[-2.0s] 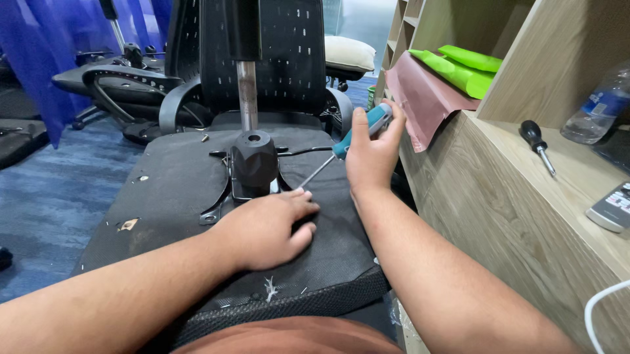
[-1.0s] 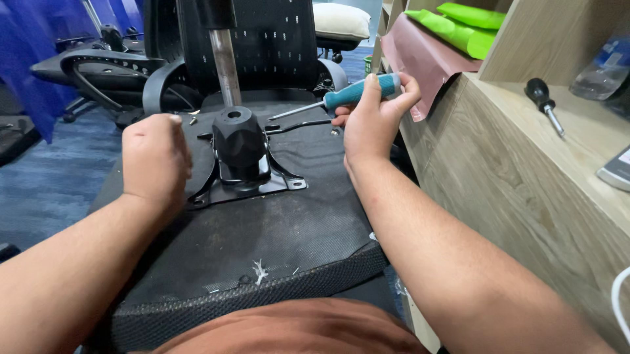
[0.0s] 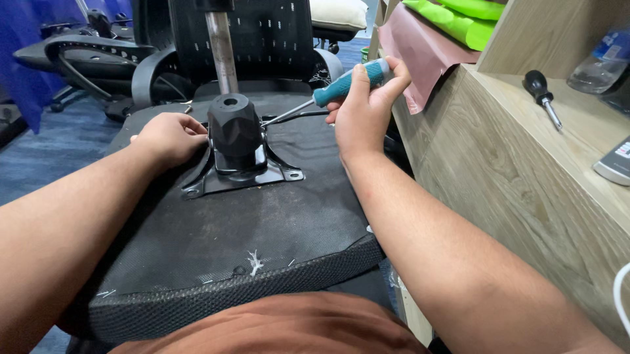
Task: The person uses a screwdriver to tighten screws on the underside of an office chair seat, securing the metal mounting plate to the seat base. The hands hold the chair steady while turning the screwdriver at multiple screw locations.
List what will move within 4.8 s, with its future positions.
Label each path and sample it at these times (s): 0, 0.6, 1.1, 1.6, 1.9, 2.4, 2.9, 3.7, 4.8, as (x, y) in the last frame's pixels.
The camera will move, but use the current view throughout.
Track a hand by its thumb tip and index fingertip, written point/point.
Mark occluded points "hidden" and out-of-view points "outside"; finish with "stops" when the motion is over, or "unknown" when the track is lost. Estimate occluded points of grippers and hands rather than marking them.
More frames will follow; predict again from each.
teal-handled screwdriver: (325, 95) (327, 97) (330, 100) (330, 104) (331, 105) (337, 95) (326, 82) (220, 94) (114, 104)
small metal screw: hidden hidden (153, 145) (100, 203) (115, 203) (114, 206) stops
left hand: (206, 140)/(202, 140) (204, 149)/(204, 146) (137, 143)/(137, 149) (88, 189)/(90, 184) (107, 201)/(106, 198) (110, 204)/(85, 178) (109, 225)/(128, 202) (109, 233)/(125, 205) (115, 225)/(127, 209)
right hand: (360, 66)/(382, 59) (363, 67)/(382, 59) (370, 70)/(384, 64) (368, 71)/(380, 66) (368, 71)/(382, 64) (383, 69)/(394, 67) (376, 63)/(393, 48) (253, 53)/(244, 67) (115, 54)/(138, 71)

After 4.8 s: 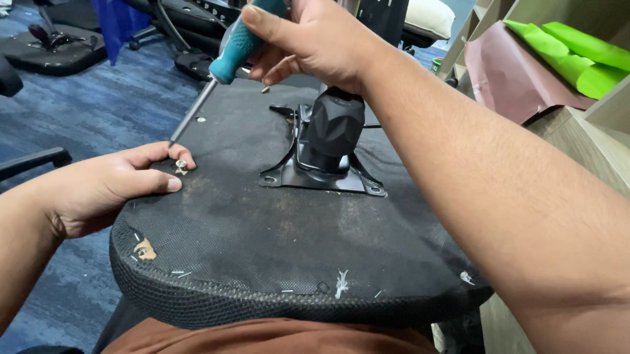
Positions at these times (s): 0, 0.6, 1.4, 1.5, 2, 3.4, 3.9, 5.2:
teal-handled screwdriver: (223, 69) (235, 82) (234, 86) (233, 86) (233, 89) (215, 78) (218, 78) (220, 79)
left hand: (179, 185)/(191, 172) (183, 174)/(195, 170) (184, 170)/(183, 169) (184, 168)/(182, 170) (185, 171)/(186, 169) (194, 170)/(192, 161) (186, 170)/(185, 161) (188, 166)/(186, 163)
right hand: (248, 19)/(252, 39) (256, 31)/(264, 26) (251, 40)/(259, 26) (253, 39)/(257, 23) (252, 44)/(255, 24) (211, 7)/(222, 2) (231, 8)/outside (241, 11)/(236, 24)

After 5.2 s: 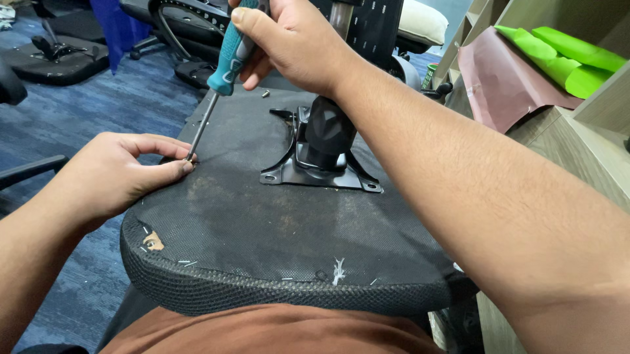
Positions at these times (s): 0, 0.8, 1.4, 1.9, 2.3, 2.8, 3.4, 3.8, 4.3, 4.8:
teal-handled screwdriver: (222, 81) (207, 76) (183, 71) (164, 72) (169, 72) stops
right hand: (241, 15)/(237, 28) (211, 29)/outside (192, 1)/outside outside (125, 2)/outside (152, 13)/outside outside outside outside outside

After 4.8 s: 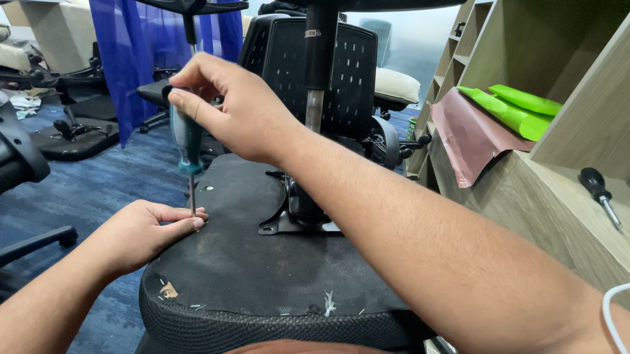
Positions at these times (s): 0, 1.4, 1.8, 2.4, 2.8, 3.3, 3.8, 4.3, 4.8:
right hand: (164, 98)/(168, 85) (179, 107)/(198, 101) (173, 104)/(192, 98) (175, 89)/(186, 94) (170, 110)/(189, 103) (187, 94)/(189, 88) (173, 86)/(174, 81) (170, 96)/(185, 92) (181, 107)/(192, 98)

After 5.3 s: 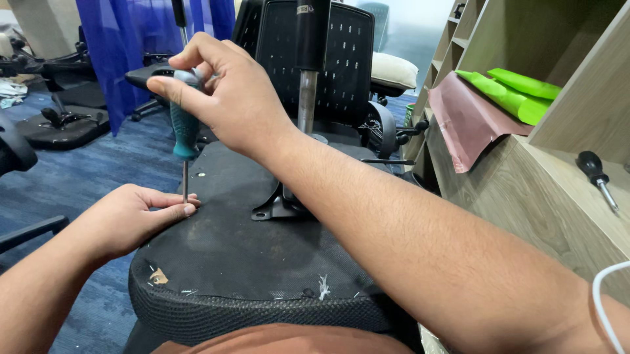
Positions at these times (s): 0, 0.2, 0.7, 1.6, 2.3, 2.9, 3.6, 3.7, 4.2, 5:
teal-handled screwdriver: (185, 142) (181, 139) (181, 142) (170, 139) (185, 140) (181, 139) (179, 140) stops
right hand: (156, 88)/(176, 75) (170, 74)/(168, 66) (144, 71)/(158, 63) (136, 76)/(141, 53) (157, 94)/(172, 68) (153, 86)/(175, 71) (149, 91)/(166, 65) (145, 99)/(166, 70) (144, 96)/(159, 67) (171, 85)/(166, 57)

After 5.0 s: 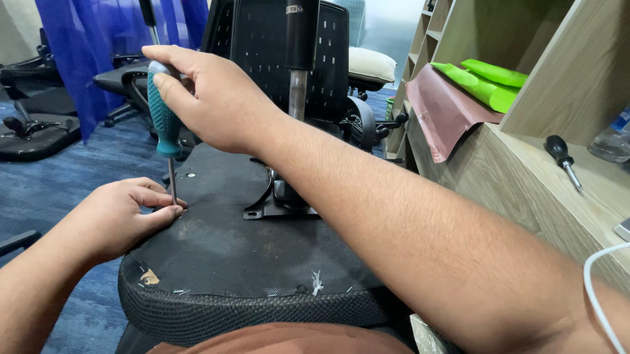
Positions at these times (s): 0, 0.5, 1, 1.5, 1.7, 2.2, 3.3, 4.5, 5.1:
teal-handled screwdriver: (168, 140) (177, 143) (172, 144) (177, 149) (177, 148) (247, 137) (247, 147) stops
left hand: (183, 213)/(181, 208) (186, 212)/(184, 209) (186, 211)/(186, 209) (187, 210)/(187, 207) (187, 210)/(183, 204) (184, 209)/(176, 209) (185, 209)/(182, 209) (189, 205)/(191, 200) (178, 210)/(185, 210)
right hand: (162, 87)/(154, 58) (145, 87)/(152, 71) (151, 92)/(137, 53) (135, 95)/(152, 86) (150, 96)/(166, 80) (255, 83)/(260, 94) (264, 99)/(269, 110) stops

